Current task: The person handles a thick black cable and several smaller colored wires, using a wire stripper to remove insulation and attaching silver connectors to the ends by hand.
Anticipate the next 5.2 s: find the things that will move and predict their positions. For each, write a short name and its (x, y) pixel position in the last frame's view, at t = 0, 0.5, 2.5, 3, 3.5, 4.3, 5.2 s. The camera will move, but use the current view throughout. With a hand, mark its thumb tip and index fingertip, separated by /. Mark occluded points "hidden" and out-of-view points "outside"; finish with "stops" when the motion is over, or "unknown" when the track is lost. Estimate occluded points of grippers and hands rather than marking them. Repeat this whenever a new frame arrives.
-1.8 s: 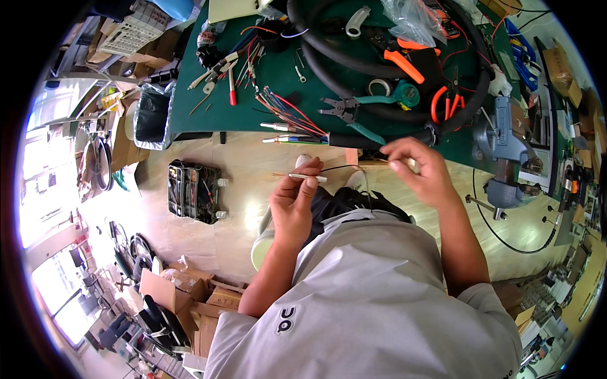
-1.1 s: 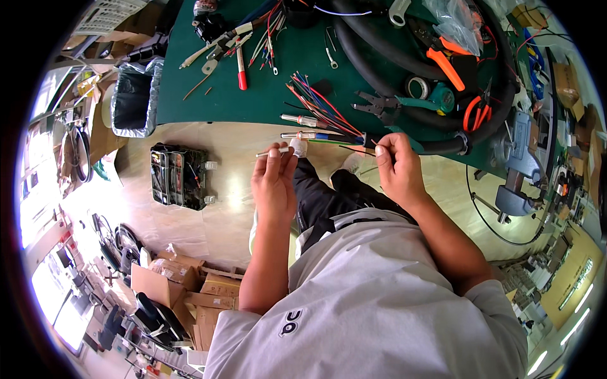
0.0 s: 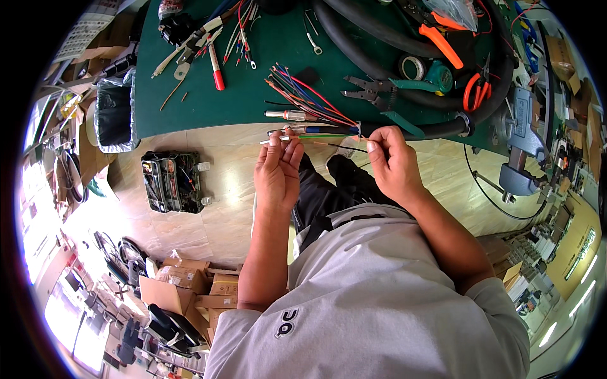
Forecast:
silver connector pin: (275, 140) (274, 139) (279, 138) (279, 138) (280, 137) (264, 144) (283, 162)
thin black wire: (356, 149) (354, 149) (337, 145) (336, 144) (333, 145) (333, 146) (337, 163)
left hand: (272, 138)/(280, 134) (272, 137)/(278, 134) (277, 136)/(284, 130) (277, 137)/(285, 131) (278, 136)/(285, 130) (264, 142)/(267, 138) (302, 154)/(297, 157)
right hand: (369, 144)/(375, 141) (366, 144)/(373, 141) (343, 139)/(350, 132) (342, 137)/(350, 133) (337, 139)/(343, 133) (341, 142)/(347, 136) (352, 169)/(361, 163)

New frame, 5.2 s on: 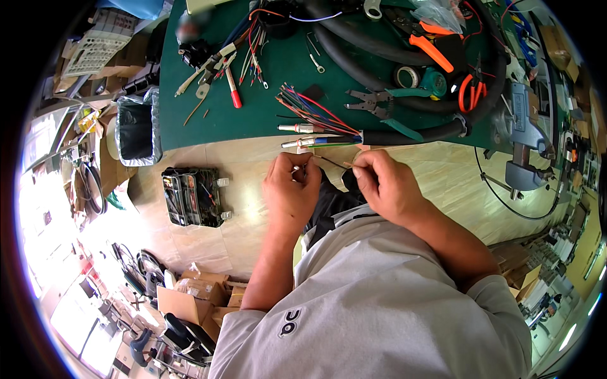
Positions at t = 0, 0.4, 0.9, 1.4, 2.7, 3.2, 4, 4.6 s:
silver connector pin: (295, 169) (288, 165) (292, 163) (294, 174) (285, 177) (285, 174) (287, 150) (289, 150)
thin black wire: (341, 167) (343, 167) (352, 167) (337, 175) (329, 173) (334, 165) (340, 156) (341, 156)
left hand: (311, 161)/(307, 163) (307, 153)/(315, 158) (300, 160)/(322, 155) (301, 173)/(320, 164) (304, 167)/(308, 167) (292, 163)/(300, 161) (281, 142)/(293, 143) (280, 142)/(293, 143)
right hand: (354, 171)/(362, 165) (354, 177)/(362, 169) (367, 167)/(371, 164) (357, 174)/(359, 172) (347, 167)/(348, 169) (344, 160)/(347, 160) (349, 153)/(352, 151) (349, 154)/(352, 152)

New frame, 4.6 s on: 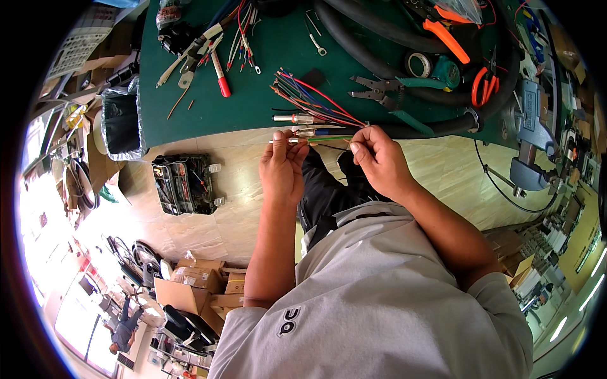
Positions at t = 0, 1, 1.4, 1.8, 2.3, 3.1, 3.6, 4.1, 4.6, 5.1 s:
silver connector pin: (285, 141) (286, 141) (286, 141) (289, 141) (289, 141) (289, 141) (289, 141) (258, 164) (268, 168) (294, 188)
thin black wire: (343, 149) (337, 148) (337, 147) (333, 144) (343, 147) (343, 148) (343, 148) (338, 149) (323, 167) (352, 189)
left hand: (275, 133)/(290, 133) (278, 134)/(290, 134) (279, 134)/(290, 134) (282, 134)/(294, 135) (283, 136)/(295, 134) (283, 135)/(295, 135) (282, 135)/(295, 135) (250, 151)/(261, 146) (289, 162)/(293, 170) (315, 197)/(310, 203)
right hand: (352, 147)/(356, 145) (342, 142)/(346, 138) (342, 140)/(346, 137) (336, 139)/(340, 135) (325, 139)/(330, 137) (326, 142)/(330, 139) (325, 143)/(332, 139) (319, 146)/(326, 141) (326, 171)/(320, 161) (370, 183)/(372, 180)

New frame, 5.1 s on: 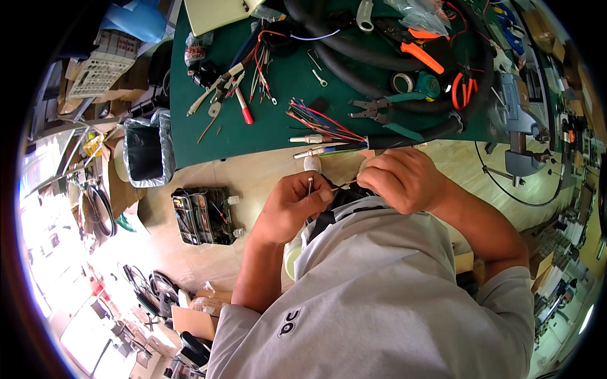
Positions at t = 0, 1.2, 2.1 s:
silver connector pin: (310, 186) (318, 179) (212, 222)
thin black wire: (356, 182) (375, 157) (245, 243)
left hand: (327, 191)/(324, 199) (347, 175)/(348, 169) (220, 201)/(228, 202)
right hand: (369, 176)/(369, 171) (391, 168)/(395, 161) (332, 87)/(331, 82)

